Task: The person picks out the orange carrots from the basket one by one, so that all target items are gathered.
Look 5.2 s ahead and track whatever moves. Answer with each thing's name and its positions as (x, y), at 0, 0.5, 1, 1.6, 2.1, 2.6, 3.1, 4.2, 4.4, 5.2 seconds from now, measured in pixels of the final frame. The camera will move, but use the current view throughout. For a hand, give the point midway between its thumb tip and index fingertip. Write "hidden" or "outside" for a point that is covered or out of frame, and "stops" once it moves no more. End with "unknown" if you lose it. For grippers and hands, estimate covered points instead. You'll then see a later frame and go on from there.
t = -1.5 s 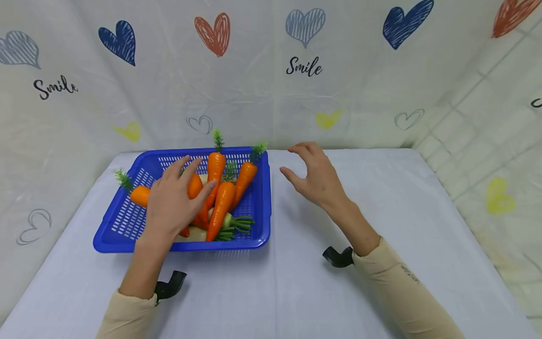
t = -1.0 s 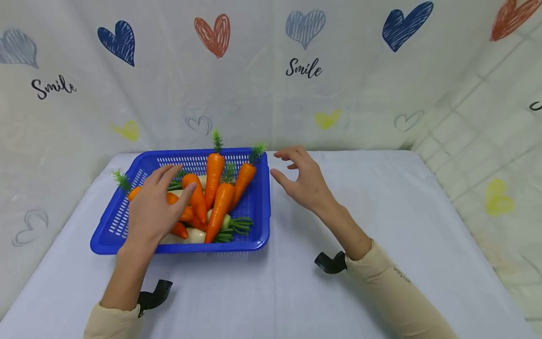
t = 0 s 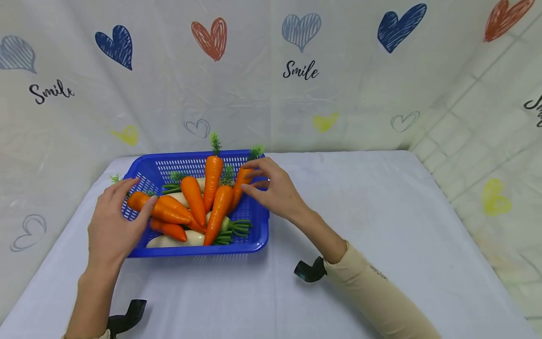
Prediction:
orange toy carrot: (219, 212) (219, 212) (219, 212) (219, 213) (218, 213) (218, 213) (222, 202) (249, 173) (253, 171) (275, 166)
left hand: (151, 189) (145, 196) (140, 204) (129, 211) (127, 219) stops
right hand: (249, 180) (240, 185) (231, 191) (226, 200) (220, 205) (216, 206) (217, 193) (249, 166) (255, 164) (279, 159)

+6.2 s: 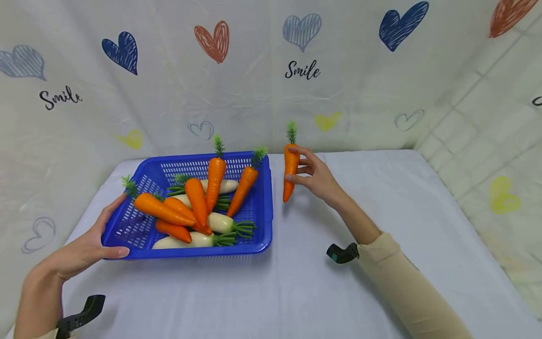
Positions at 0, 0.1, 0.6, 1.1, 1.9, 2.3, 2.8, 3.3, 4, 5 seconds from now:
orange toy carrot: (290, 169) (291, 170) (293, 174) (294, 179) (288, 187) stops
right hand: (295, 162) (296, 164) (297, 166) (298, 172) (292, 179) (292, 179) (294, 178) (294, 173) (281, 167) (255, 172)

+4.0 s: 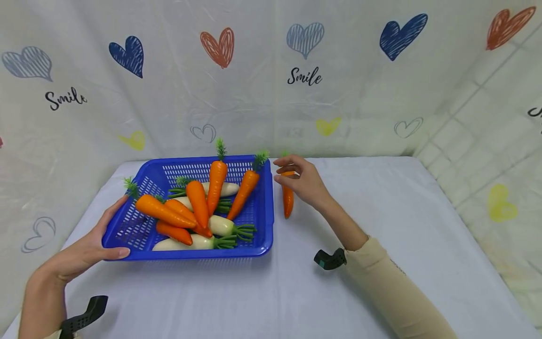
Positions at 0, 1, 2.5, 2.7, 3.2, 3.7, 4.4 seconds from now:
right hand: (283, 171) (257, 175) (228, 177) (227, 177) (223, 180) (216, 187) (221, 183)

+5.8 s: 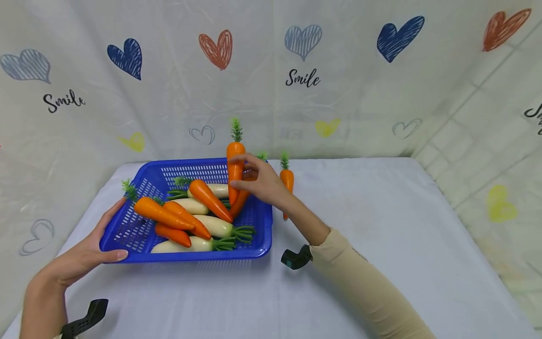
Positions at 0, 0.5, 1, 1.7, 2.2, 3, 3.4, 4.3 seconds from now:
orange toy carrot: (235, 170) (243, 168) (252, 167) (263, 166) (271, 165) (285, 167) (293, 169) (301, 176)
right hand: (236, 173) (245, 171) (253, 169) (266, 168) (274, 167) (290, 168) (296, 169) (305, 176)

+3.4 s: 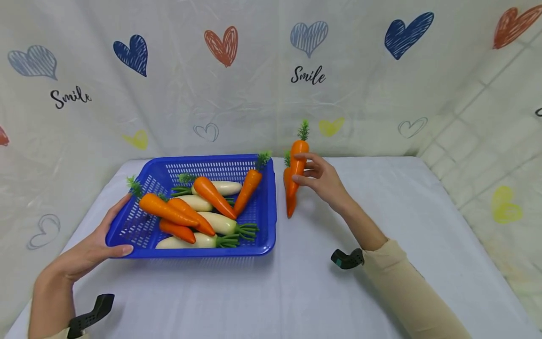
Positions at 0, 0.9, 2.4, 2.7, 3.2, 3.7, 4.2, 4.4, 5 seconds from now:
orange toy carrot: (297, 167) (305, 175) (304, 187) (305, 186) (304, 187) (309, 188) stops
right hand: (301, 168) (310, 175) (310, 182) (311, 181) (313, 178) (308, 173) (295, 170) (291, 170) (282, 166)

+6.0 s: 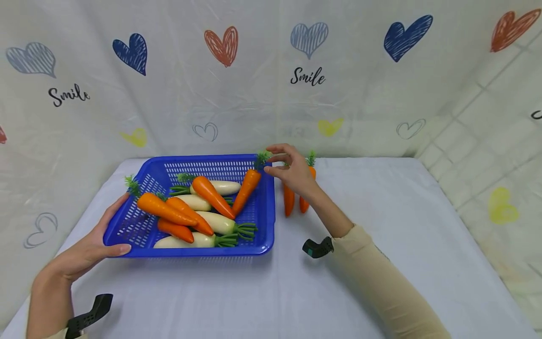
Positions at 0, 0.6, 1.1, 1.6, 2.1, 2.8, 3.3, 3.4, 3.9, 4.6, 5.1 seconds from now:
orange toy carrot: (247, 189) (247, 189) (247, 189) (247, 189) (247, 190) (253, 182) (260, 168) (261, 167) (269, 160) (287, 149) (313, 148)
right hand: (273, 159) (271, 153) (268, 155) (266, 156) (267, 157) (276, 149) (286, 139) (288, 137) (305, 130) (328, 118) (347, 112)

